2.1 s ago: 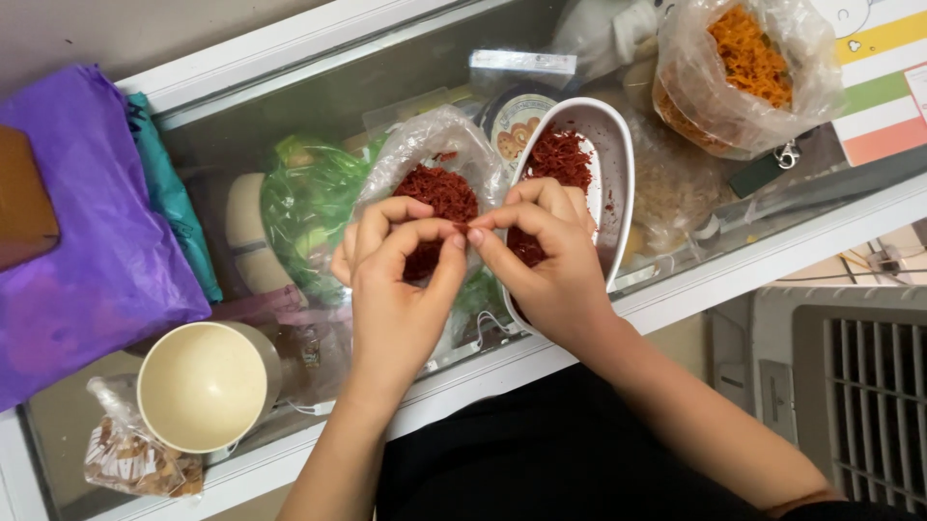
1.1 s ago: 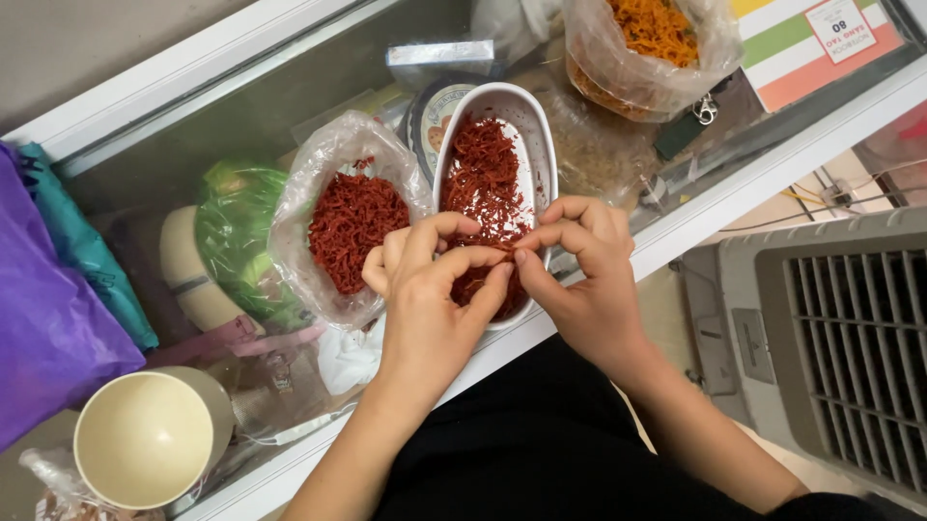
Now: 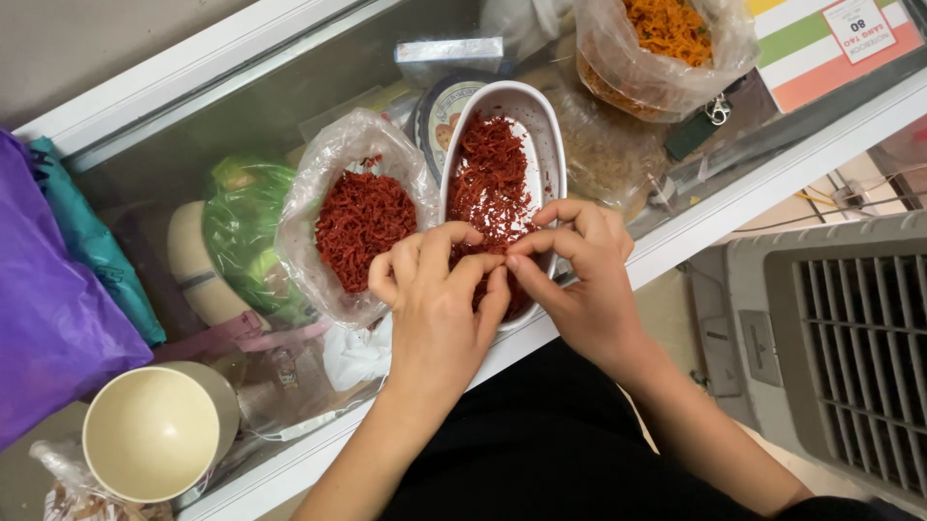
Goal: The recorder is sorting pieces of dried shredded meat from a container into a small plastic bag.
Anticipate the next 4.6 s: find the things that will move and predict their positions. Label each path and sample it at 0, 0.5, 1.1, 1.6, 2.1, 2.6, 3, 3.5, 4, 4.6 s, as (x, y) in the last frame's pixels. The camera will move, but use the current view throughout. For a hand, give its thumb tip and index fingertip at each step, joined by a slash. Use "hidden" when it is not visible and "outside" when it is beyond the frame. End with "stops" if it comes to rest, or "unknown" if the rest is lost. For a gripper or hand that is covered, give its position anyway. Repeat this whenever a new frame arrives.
piece of red dried meat: hidden hidden hidden hidden (331, 227) (470, 252) (507, 246) (548, 218) (529, 233) (512, 245)
left hand: (503, 278)/(494, 265) (495, 277)/(483, 267) (488, 290)/(476, 279) (338, 232)/(331, 209) (335, 237)/(326, 232) (464, 269)/(454, 257) (498, 269)/(491, 254) (457, 255)/(448, 244) (460, 252)/(459, 233) (506, 265)/(501, 249)
right hand: (513, 266)/(519, 252) (502, 258)/(514, 249) (518, 251)/(533, 240) (525, 246)/(529, 223) (511, 258)/(511, 236) (490, 259)/(482, 254) (521, 253)/(519, 243) (554, 225)/(552, 224) (536, 244)/(533, 238) (519, 257)/(523, 245)

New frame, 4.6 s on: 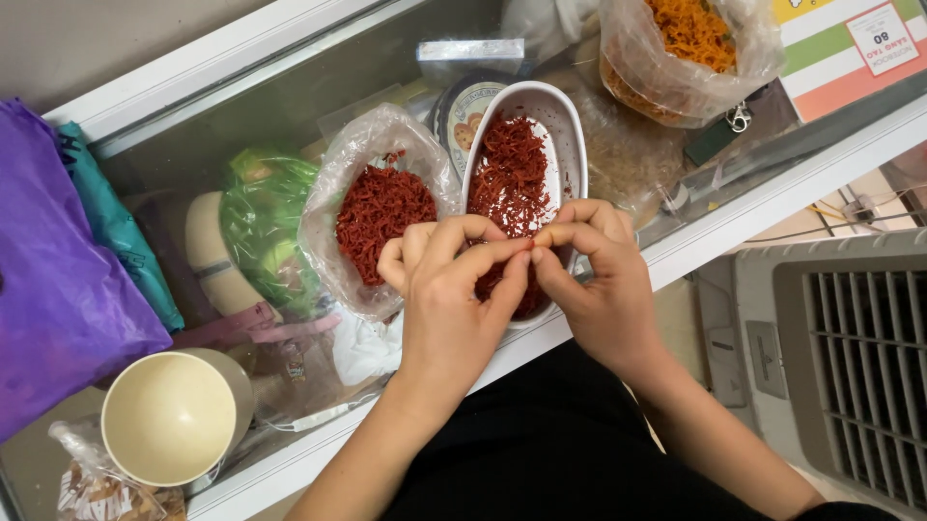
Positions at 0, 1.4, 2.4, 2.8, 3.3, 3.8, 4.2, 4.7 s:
piece of red dried meat: (532, 245) (519, 264) (516, 263) (522, 263) hidden hidden hidden hidden
left hand: (526, 264)/(521, 248) (516, 278)/(506, 268) (515, 275)/(504, 262) (520, 274)/(509, 260) (504, 255)/(498, 246) (477, 276)/(458, 274) (343, 257)/(333, 246) (367, 264)/(334, 223)
right hand: (537, 257)/(541, 245) (527, 278)/(531, 265) (524, 274)/(531, 262) (528, 273)/(534, 259) (560, 245)/(555, 239) (552, 251)/(557, 209) (538, 249)/(546, 208) (529, 257)/(532, 224)

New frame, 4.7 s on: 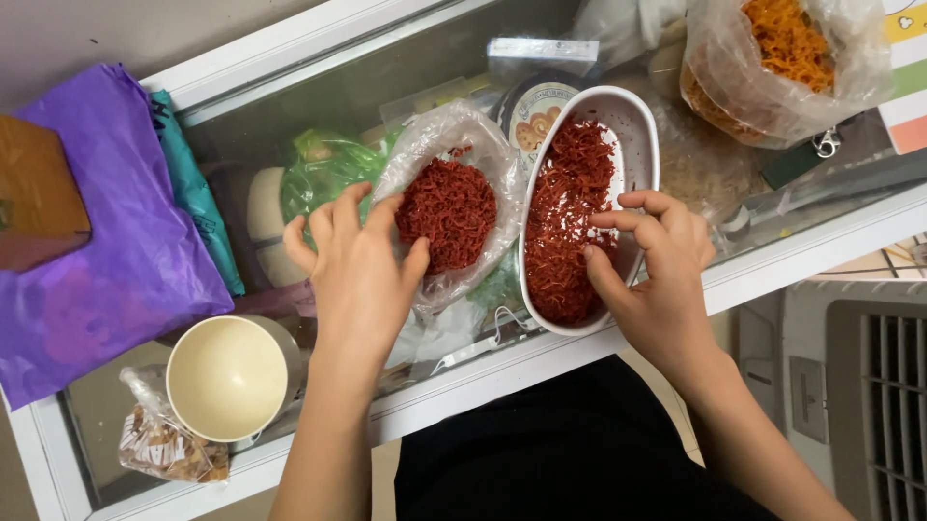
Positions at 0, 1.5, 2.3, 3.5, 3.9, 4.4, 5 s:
clear plastic bag of red shredded meat: (448, 205) (410, 222) (410, 241) (406, 240) (399, 235) stops
piece of red dried meat: hidden hidden hidden (444, 246) (549, 241) (558, 250) (564, 241)
left hand: (426, 246)/(399, 202) (436, 295)/(309, 241) (409, 296)/(318, 241) (412, 323)/(292, 251) (494, 291)/(480, 264) (550, 272)/(539, 260) (551, 260)/(545, 250)
right hand: (588, 256)/(596, 223) (487, 267)/(483, 241) (456, 281)/(447, 266) (451, 251)/(453, 239) (556, 248)/(552, 242) (573, 249)/(570, 247) (577, 244)/(591, 228)

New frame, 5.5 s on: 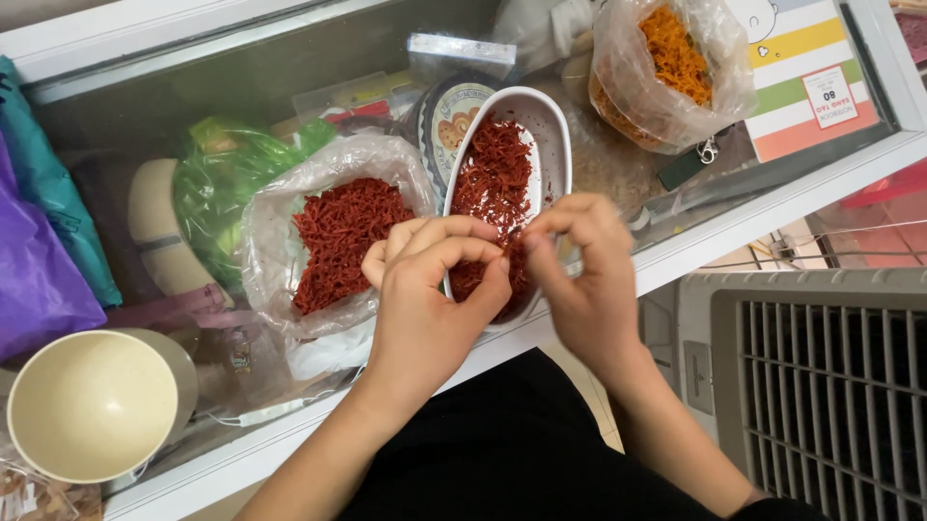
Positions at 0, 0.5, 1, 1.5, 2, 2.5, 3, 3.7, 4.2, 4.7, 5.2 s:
piece of red dried meat: (514, 246) (527, 235) (519, 247) (523, 251) (520, 262) (521, 239) (519, 250) (543, 236) hidden hidden hidden
left hand: (504, 271)/(496, 265) (498, 267)/(491, 258) (495, 273)/(483, 262) (498, 270)/(490, 261) (501, 293)/(496, 284) (502, 273)/(487, 263) (510, 273)/(503, 255) (489, 268)/(480, 256) (468, 261)/(478, 237) (308, 297)/(294, 283) (360, 277)/(360, 256)
right hand: (531, 240)/(536, 233) (536, 244)/(532, 227) (527, 256)/(528, 246) (532, 258)/(529, 251) (529, 265)/(539, 246) (525, 254)/(525, 242) (526, 255)/(526, 243) (546, 245)/(551, 236) (538, 248)/(541, 225) (505, 248)/(506, 230) (479, 266)/(479, 249)

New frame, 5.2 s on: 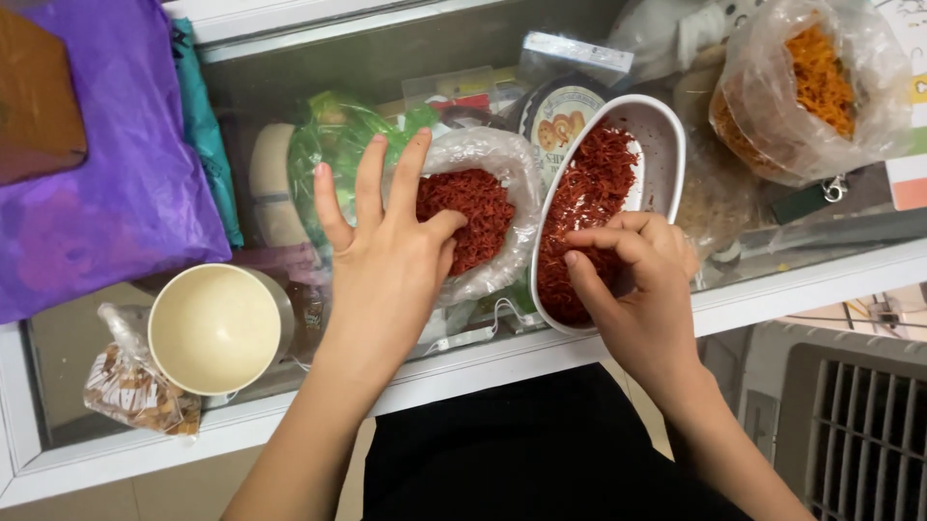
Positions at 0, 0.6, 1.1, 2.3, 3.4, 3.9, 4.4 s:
piece of red dried meat: hidden (454, 239) (596, 247) (629, 261) hidden hidden hidden
left hand: (455, 249)/(459, 230) (451, 249)/(443, 244) (599, 262)/(587, 242) (626, 280)/(618, 264) (450, 219)/(447, 194) (439, 255)/(432, 227) (487, 242)/(493, 226)
right hand: (572, 260)/(575, 242) (572, 263)/(576, 246) (603, 263)/(604, 244) (632, 273)/(636, 265) (666, 242)/(673, 225) (565, 260)/(568, 242) (567, 270)/(569, 252)

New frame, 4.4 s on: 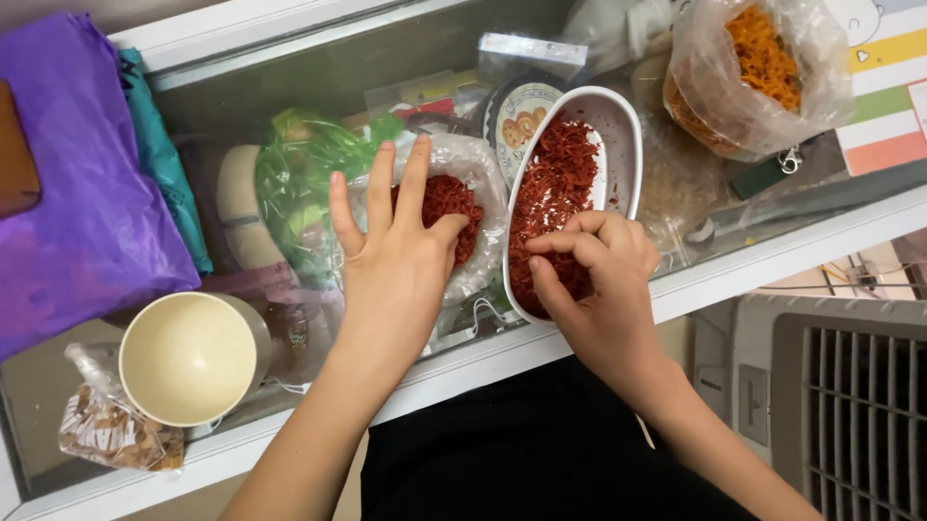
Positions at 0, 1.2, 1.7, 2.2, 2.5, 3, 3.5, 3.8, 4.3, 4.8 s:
piece of red dried meat: hidden (608, 239) (602, 228) (620, 219) (608, 222) (623, 227) hidden hidden hidden hidden
left hand: (456, 245)/(461, 229) (600, 253)/(595, 237) (597, 247)/(594, 228) (610, 239)/(606, 218) (594, 240)/(593, 219) (570, 231)/(567, 216) (501, 234)/(508, 197) (571, 223)/(576, 187) outside outside
right hand: (536, 266)/(536, 248) (612, 250)/(622, 235) (607, 246)/(614, 221) (632, 235)/(647, 221) (625, 234)/(624, 229) (631, 237)/(631, 232) (550, 242)/(565, 207) (672, 273)/(683, 246) outside outside

